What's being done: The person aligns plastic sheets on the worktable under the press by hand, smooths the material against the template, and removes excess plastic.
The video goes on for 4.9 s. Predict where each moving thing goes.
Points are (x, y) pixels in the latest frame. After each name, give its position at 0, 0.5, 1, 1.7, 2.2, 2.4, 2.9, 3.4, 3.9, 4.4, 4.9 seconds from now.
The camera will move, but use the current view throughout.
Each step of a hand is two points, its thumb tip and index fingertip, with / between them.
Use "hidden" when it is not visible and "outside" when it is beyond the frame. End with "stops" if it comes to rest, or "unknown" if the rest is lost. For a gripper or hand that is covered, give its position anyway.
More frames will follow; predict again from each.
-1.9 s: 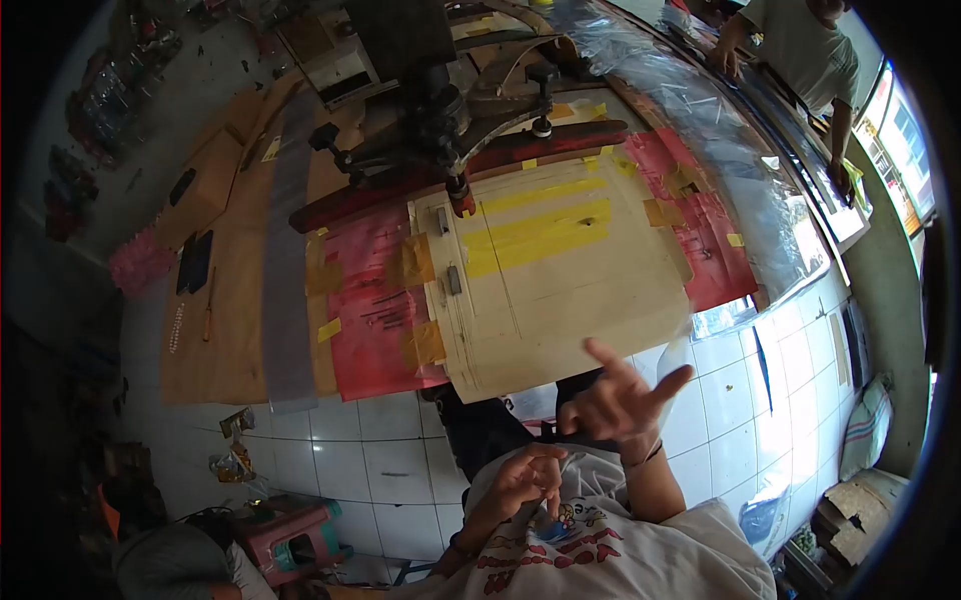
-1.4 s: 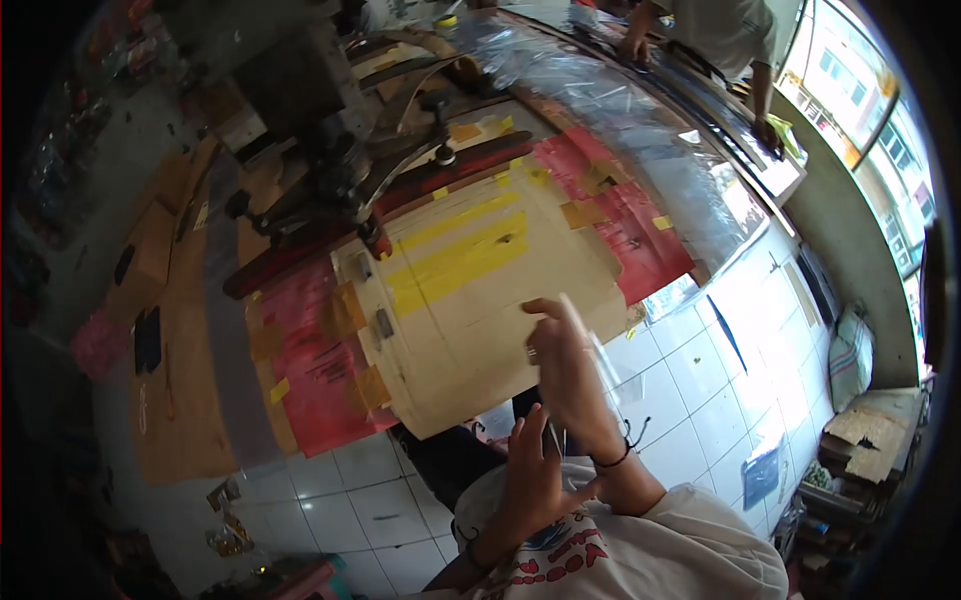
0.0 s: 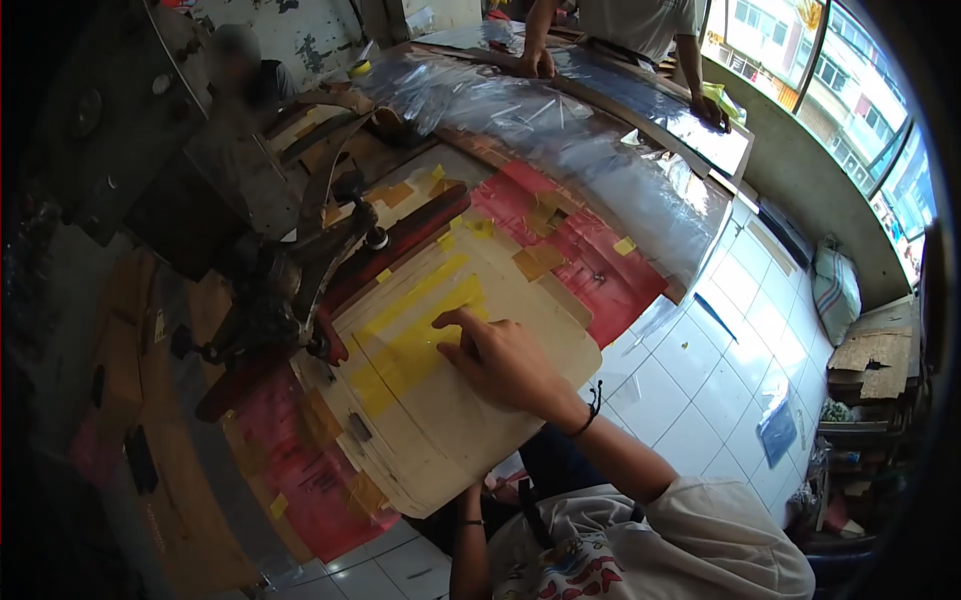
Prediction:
clear plastic sheet: (431, 375) (424, 373) (419, 383) (405, 388) (393, 379) (394, 380) (395, 393) (396, 396) (398, 396) (404, 405) (410, 407)
left hand: (492, 449)/(481, 440) (511, 456)/(499, 447) (450, 464)/(413, 414) (468, 436)/(397, 395) (457, 432)/(390, 395) (455, 431)/(389, 392) (411, 420)/(363, 372) (400, 410)/(361, 373) (398, 406)/(360, 373) (388, 407)/(358, 368) (443, 486)/(383, 427)
right hand: (446, 348)/(445, 324) (443, 349)/(441, 324) (431, 373)/(427, 317) (417, 382)/(400, 330) (411, 368)/(384, 340) (417, 370)/(392, 347) (420, 373)/(384, 340) (420, 366)/(386, 341) (420, 364)/(385, 341) (418, 381)/(389, 358) (415, 378)/(389, 356)

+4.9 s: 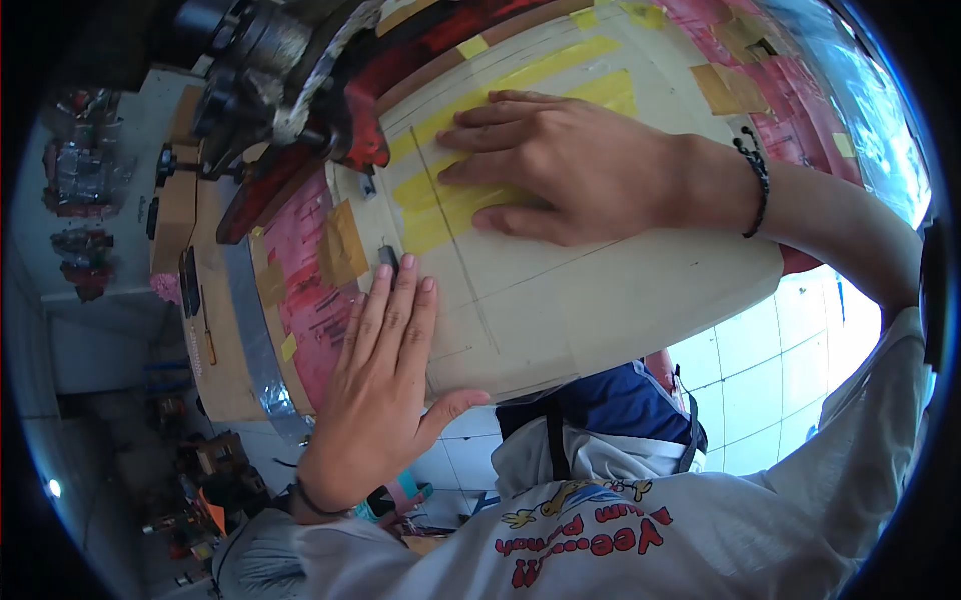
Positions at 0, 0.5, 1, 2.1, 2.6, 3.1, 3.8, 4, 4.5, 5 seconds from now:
left hand: (482, 392)/(421, 280) (514, 381)/(440, 272) (524, 383)/(455, 271) (490, 344)/(435, 268) (457, 333)/(421, 265) (451, 331)/(425, 266) (463, 323)/(422, 252) stops
right hand: (489, 212)/(456, 168) (493, 211)/(457, 175) (499, 200)/(465, 168) (482, 221)/(463, 165) (484, 216)/(456, 154) (499, 242)/(458, 193) (484, 216)/(450, 158) (492, 226)/(462, 186) (488, 217)/(461, 169) (488, 217)/(462, 167)

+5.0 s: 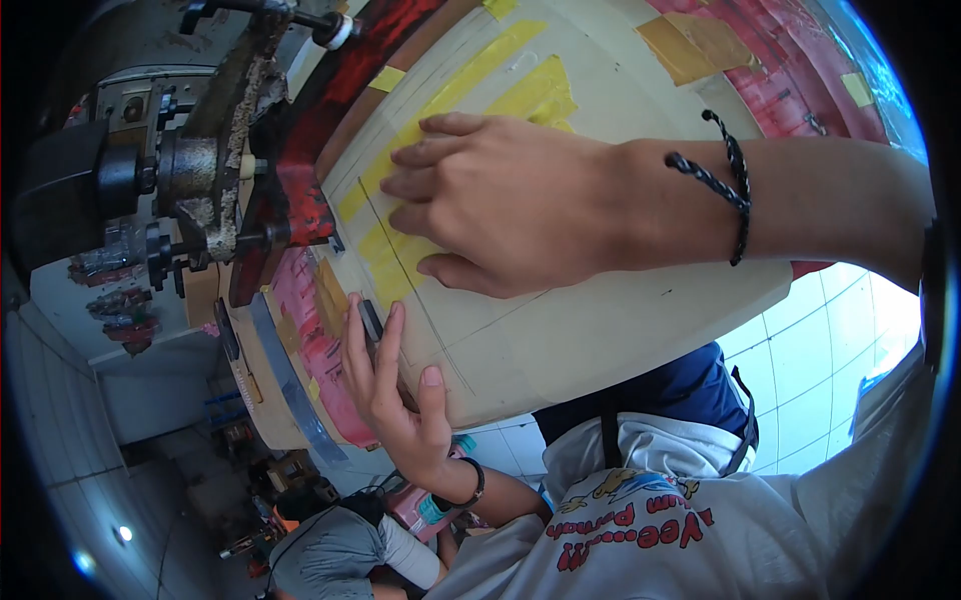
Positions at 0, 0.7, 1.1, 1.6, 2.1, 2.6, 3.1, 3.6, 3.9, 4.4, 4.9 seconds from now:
left hand: (437, 367)/(395, 303) (431, 364)/(393, 304) (433, 369)/(393, 305) (428, 375)/(399, 316) (432, 372)/(395, 309) (433, 367)/(393, 303) (420, 403)/(413, 355) (426, 430)/(431, 375) (429, 427)/(427, 370) (422, 305)/(353, 234) (389, 275)/(337, 219)
right hand: (442, 262)/(410, 211) (447, 262)/(413, 215) (436, 250)/(409, 202) (448, 267)/(438, 230) (443, 259)/(422, 218) (439, 249)/(422, 209) (443, 265)/(442, 242) (440, 241)/(416, 206) (432, 236)/(396, 179) (440, 241)/(403, 183) (442, 243)/(406, 187)

